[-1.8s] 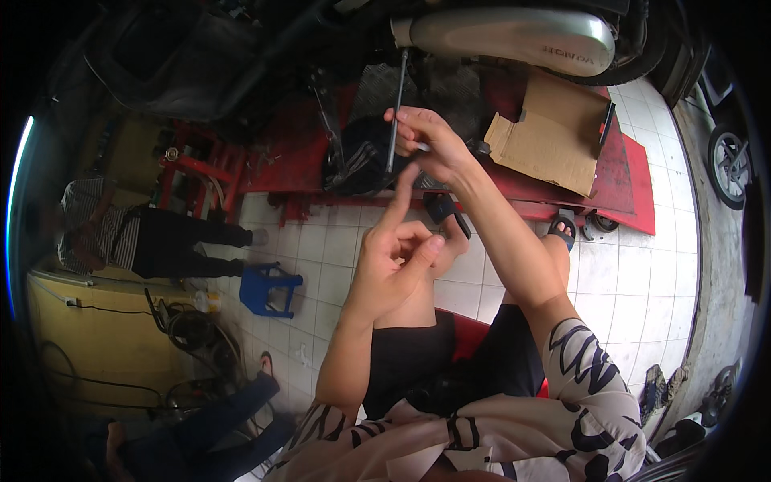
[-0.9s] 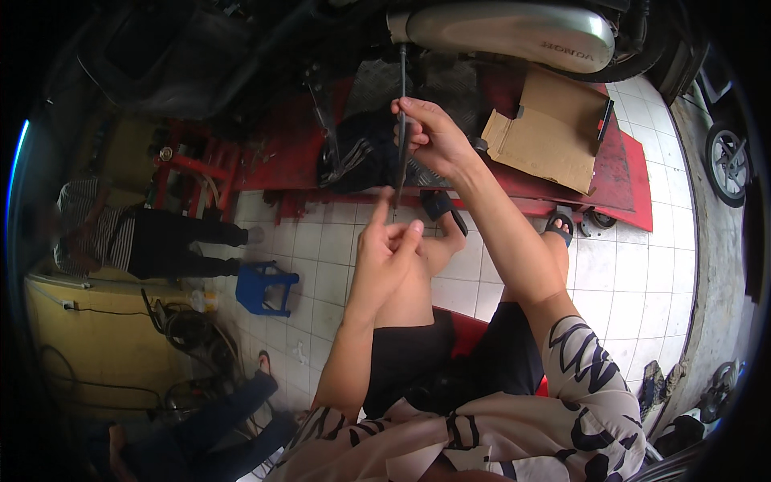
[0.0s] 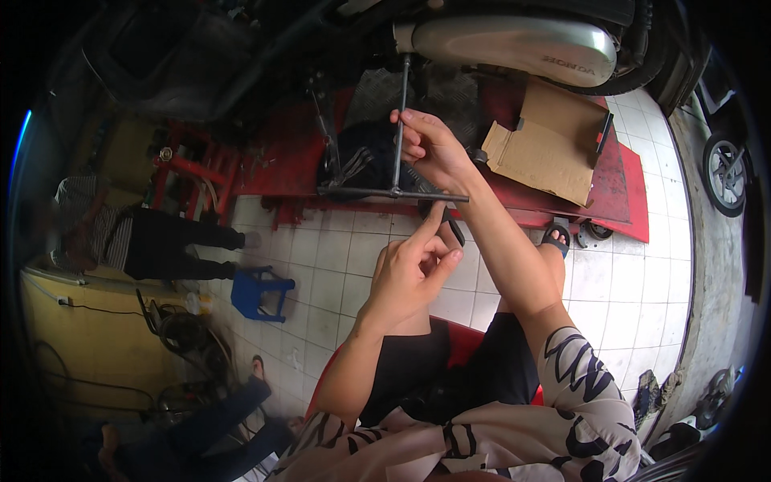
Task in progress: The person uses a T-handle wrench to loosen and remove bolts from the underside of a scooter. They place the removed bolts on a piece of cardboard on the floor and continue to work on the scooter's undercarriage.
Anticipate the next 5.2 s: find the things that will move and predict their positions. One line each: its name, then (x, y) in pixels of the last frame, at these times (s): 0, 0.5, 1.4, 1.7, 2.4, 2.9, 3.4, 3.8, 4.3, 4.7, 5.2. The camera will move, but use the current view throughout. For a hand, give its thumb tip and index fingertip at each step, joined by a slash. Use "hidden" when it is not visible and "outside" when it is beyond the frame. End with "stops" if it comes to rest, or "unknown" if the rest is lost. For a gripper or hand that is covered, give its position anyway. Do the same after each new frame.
T-handle socket wrench: (400, 133) (398, 133) (528, 175) (521, 171) (510, 163) (471, 142) (469, 143) (466, 139) (465, 137) (467, 138) (457, 131)
long steel bolt: hidden hidden hidden hidden (488, 157) (515, 155) (540, 154) stops
left hand: (451, 250)/(433, 193) (402, 221)/(351, 178) (396, 57)/(404, 51) (387, 57)/(393, 54) (486, 166)/(485, 149) (486, 227)/(490, 209) (480, 228)/(475, 219) (475, 224)/(469, 215) (470, 220)/(464, 212) (463, 220)/(455, 214) (452, 203)/(443, 202)
right hand: (407, 113)/(395, 120) (408, 113)/(394, 119) (531, 166)/(530, 184) (525, 162)/(524, 181) (505, 143)/(506, 166) (468, 123)/(462, 147) (467, 125)/(463, 145) (463, 118)/(458, 140) (462, 115)/(456, 136) (471, 114)/(465, 132) (461, 131)/(448, 149)

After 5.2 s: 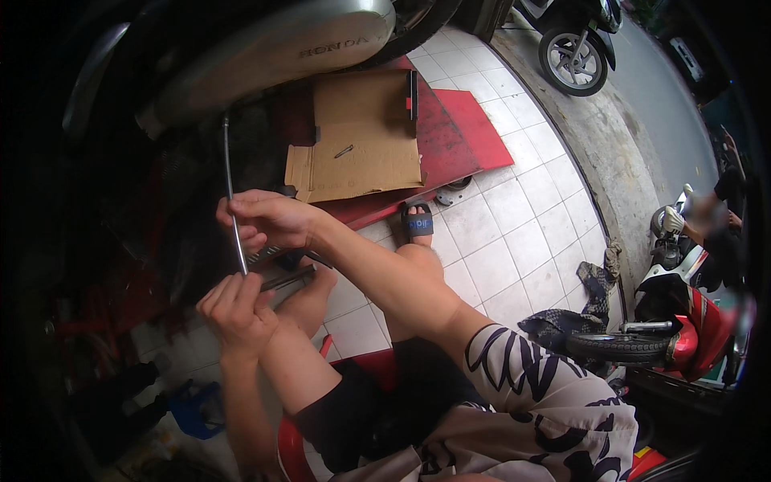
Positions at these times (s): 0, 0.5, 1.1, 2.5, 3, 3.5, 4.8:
T-handle socket wrench: (230, 200) (224, 214) (239, 210) (243, 211) (240, 209) (245, 210) (234, 216)
left hand: (264, 279)/(257, 281) (211, 292)/(208, 266) (273, 302)/(247, 278) (335, 320)/(294, 279) (332, 324)/(267, 279) (307, 300)/(291, 266) (330, 318)/(299, 281)
right hand: (233, 199)/(232, 225) (231, 227)/(227, 244) (238, 199)/(237, 217) (241, 184)/(234, 200) (241, 186)/(233, 199) (242, 179)/(233, 194) (231, 212)/(231, 231)

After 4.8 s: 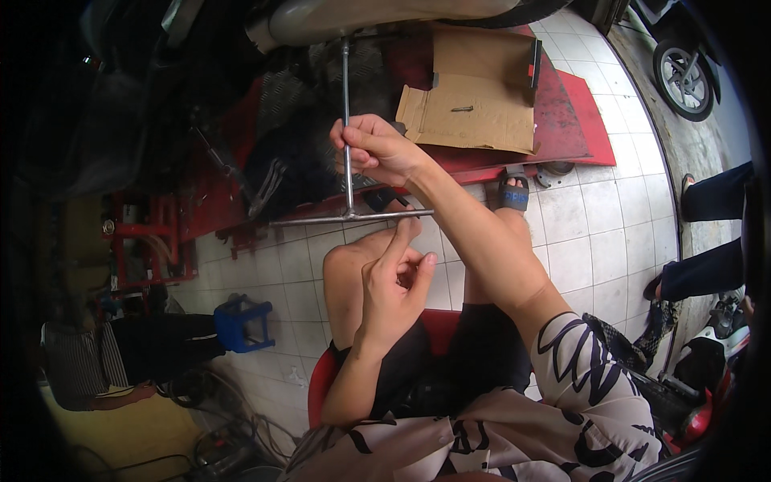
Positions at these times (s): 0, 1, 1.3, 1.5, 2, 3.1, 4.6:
T-handle socket wrench: (347, 133) (343, 132) (347, 132) (344, 133) (355, 129) (359, 127) (457, 109)
left hand: (418, 257)/(398, 212) (394, 256)/(359, 216) (371, 242)/(314, 210) (410, 255)/(372, 205) (380, 236)/(341, 201) (375, 245)/(343, 205) (346, 45)/(338, 44)
right hand: (344, 128)/(339, 147) (338, 127)/(332, 141) (340, 125)/(334, 136) (337, 122)/(333, 136) (354, 108)/(348, 125) (354, 102)/(346, 117) (456, 88)/(453, 105)

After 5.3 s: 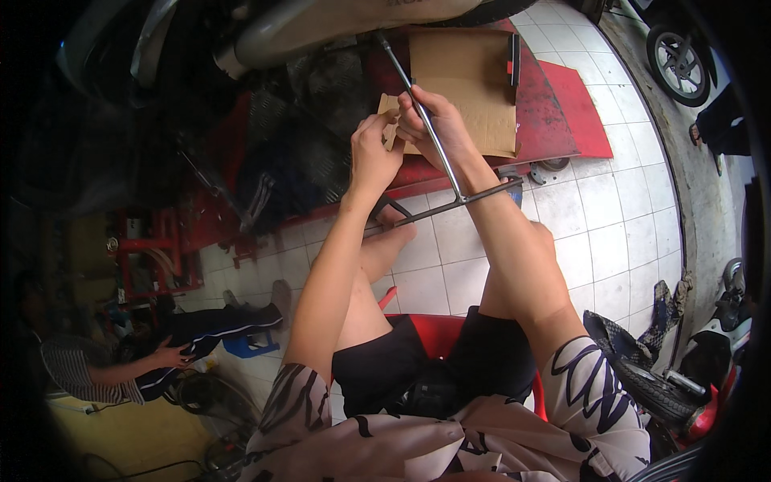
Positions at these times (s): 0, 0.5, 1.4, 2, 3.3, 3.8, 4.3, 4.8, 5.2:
T-handle socket wrench: (422, 116) (389, 123) (377, 129) (388, 128) (399, 127) (390, 128) stops
left hand: (399, 133)/(398, 111) (436, 223)/(424, 203) (327, 205)/(322, 179) (409, 228)/(388, 195) (428, 241)/(387, 201) (395, 222)/(392, 202) (402, 228)/(380, 187) (430, 239)/(389, 199) (444, 251)/(418, 200)
right hand: (415, 86)/(406, 104) (386, 82)/(377, 106) (380, 136)/(373, 149) (387, 119)/(384, 132) (397, 99)/(392, 114) (388, 100)/(382, 113) (392, 120)/(387, 139) (383, 116)/(378, 133) (387, 108)/(381, 124)

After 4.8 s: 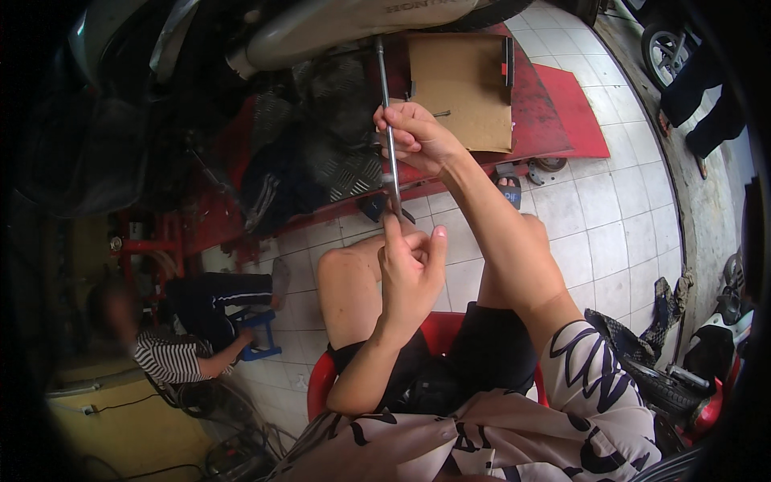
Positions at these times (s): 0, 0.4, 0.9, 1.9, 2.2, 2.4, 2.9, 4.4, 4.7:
T-handle socket wrench: (388, 120) (392, 122) (399, 118) (395, 124) (399, 122) (391, 120) (389, 121) (465, 111) (505, 110)
left hand: (437, 233)/(393, 194) (453, 244)/(424, 193) (460, 250)/(410, 187) (437, 251)/(389, 200) (458, 240)/(440, 198) (424, 213)/(424, 190) (400, 232)/(385, 200) (369, 86)/(370, 81) (375, 42)/(364, 37)
right hand: (386, 108)/(382, 126) (391, 100)/(384, 117) (399, 95)/(391, 109) (391, 93)/(384, 106) (395, 90)/(388, 103) (391, 91)/(383, 106) (392, 120)/(387, 139) (457, 96)/(467, 117) (503, 101)/(506, 122)

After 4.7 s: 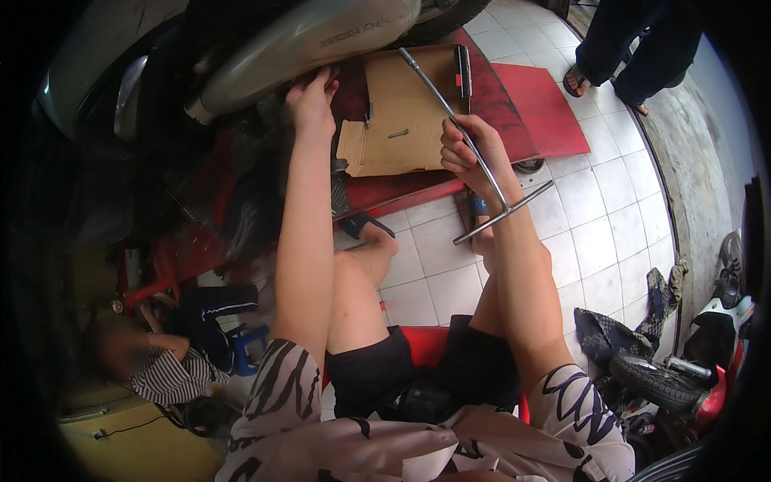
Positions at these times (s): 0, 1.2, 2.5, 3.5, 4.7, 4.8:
T-handle socket wrench: (459, 125) (419, 113) (417, 99) (407, 118) (422, 111) (426, 111)
left hand: (328, 67)/(318, 62) (462, 199)/(455, 181) (438, 177)/(456, 184) (420, 154)/(437, 153) (428, 138)/(448, 138) (429, 135)/(448, 137)
right hand: (457, 115)/(461, 137) (415, 91)/(410, 115) (431, 112)/(419, 127) (408, 116)/(414, 135) (431, 99)/(419, 119) (433, 99)/(425, 119)

